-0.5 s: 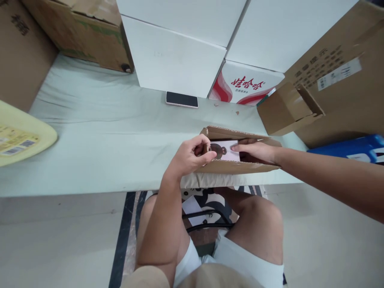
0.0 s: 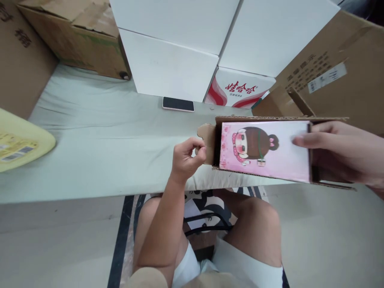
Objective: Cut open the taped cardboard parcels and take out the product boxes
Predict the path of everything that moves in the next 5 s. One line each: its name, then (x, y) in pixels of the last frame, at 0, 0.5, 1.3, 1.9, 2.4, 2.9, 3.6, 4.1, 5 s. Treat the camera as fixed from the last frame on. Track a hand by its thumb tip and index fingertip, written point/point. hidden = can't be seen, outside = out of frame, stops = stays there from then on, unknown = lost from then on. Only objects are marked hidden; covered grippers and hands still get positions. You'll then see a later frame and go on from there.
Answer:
plain brown cardboard parcel: (270, 152) (170, 128) (161, 119) (161, 119) (161, 119) (161, 119) (161, 119) (161, 119) (158, 131)
pink cartoon product box: (265, 150) (245, 149) (229, 149) (233, 146) (295, 39) (278, 98) (282, 140) (267, 110) hidden
empty open cardboard carton: (282, 104) (282, 104) (282, 104) (282, 104) (282, 104) (282, 104) (282, 104) (274, 88) hidden
left hand: (205, 147)/(203, 151) (130, 141)/(132, 137) (206, 146)/(204, 152) (231, 156)/(223, 147) (269, 72)/(255, 47) (261, 122)/(241, 101) (234, 156)/(227, 159) (234, 150)/(223, 155) (222, 151)/(209, 156)

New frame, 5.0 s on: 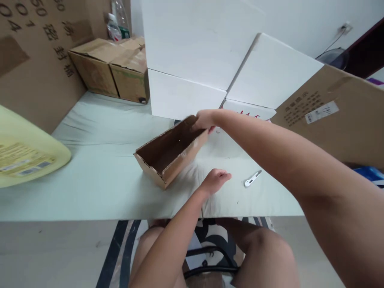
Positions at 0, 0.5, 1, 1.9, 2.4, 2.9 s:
plain brown cardboard parcel: (172, 152) (261, 143) (290, 148) (269, 133) (269, 133) hidden
white utility knife: (253, 178) (253, 178) (253, 178) (253, 178) (110, 112) hidden
cardboard parcel with green print: (95, 68) (95, 68) (95, 68) (95, 68) (95, 68) (97, 87)
left hand: (232, 175)/(219, 180) (234, 198)/(219, 195) (243, 191)/(226, 187) (244, 183)/(224, 182) (205, 176)/(189, 182) (189, 170)/(177, 174)
right hand: (187, 125)/(193, 118) (284, 155)/(286, 148) (314, 163)/(313, 158) (254, 138)/(247, 143) (116, 115)/(113, 108) (65, 72)/(80, 77)

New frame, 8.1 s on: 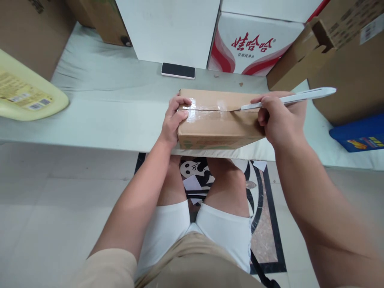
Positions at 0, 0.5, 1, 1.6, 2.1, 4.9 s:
white utility knife: (288, 99) (303, 107) (263, 133) (250, 131) stops
cardboard parcel with green print: hidden hidden hidden (232, 116) (227, 115) (229, 63)
white Super Meal box: hidden hidden hidden (228, 114) (228, 114) (324, 84)
right hand: (260, 99)/(253, 104) (283, 102)/(280, 107) (260, 136)/(261, 127) (291, 115)/(263, 132) (257, 130)/(256, 139) unknown

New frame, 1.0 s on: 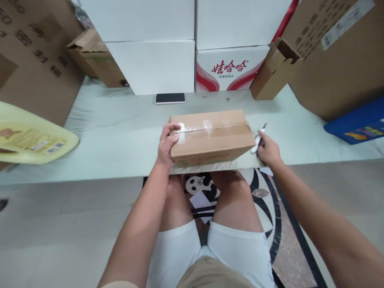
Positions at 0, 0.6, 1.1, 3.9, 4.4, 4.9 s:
white utility knife: (259, 139) (246, 139) stops
cardboard parcel with green print: hidden (214, 138) (210, 137) (195, 106) stops
white Super Meal box: hidden (211, 136) (211, 136) (276, 110) outside (302, 119)
right hand: (256, 143)/(255, 134) (268, 127)/(250, 144) (244, 143)/(245, 151) unknown

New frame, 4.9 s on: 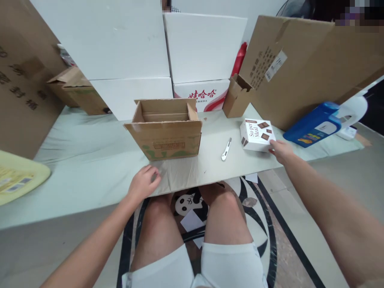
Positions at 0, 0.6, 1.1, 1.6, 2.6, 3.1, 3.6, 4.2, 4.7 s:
plain brown cardboard parcel: (238, 97) (238, 97) (229, 87) hidden hidden hidden hidden hidden hidden
white utility knife: (226, 150) (226, 150) (226, 150) (226, 150) (226, 150) (226, 150) (226, 150) (226, 150) (237, 150)
cardboard parcel with green print: (167, 130) (167, 130) (167, 130) (167, 130) (186, 133) (273, 115) (257, 103) (237, 86) (237, 86)
white Super Meal box: (257, 134) (242, 116) (229, 105) (224, 98) (224, 98) (224, 98) (224, 98) hidden hidden
left hand: (159, 174)/(159, 179) (161, 180)/(157, 188) (163, 175)/(158, 186) stops
right hand: (269, 139)/(269, 137) (259, 125)/(258, 125) (250, 111)/(250, 111) unknown

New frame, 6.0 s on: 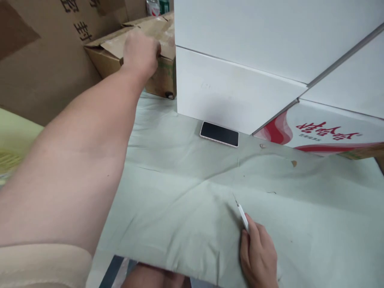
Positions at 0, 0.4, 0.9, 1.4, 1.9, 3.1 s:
white utility knife: (243, 217) (269, 242) outside hidden hidden hidden
taped cardboard parcel with red stamp: (153, 60) (152, 52) (158, 130) (278, 283) (292, 273) outside
left hand: (156, 54)/(155, 53) (153, 55)/(152, 57) (160, 134)/(167, 126) outside (238, 278)/(235, 202) outside/(246, 254)
right hand: (243, 232)/(243, 212) (242, 228)/(239, 213) (248, 230)/(244, 212) (309, 262)/(303, 247) outside unknown

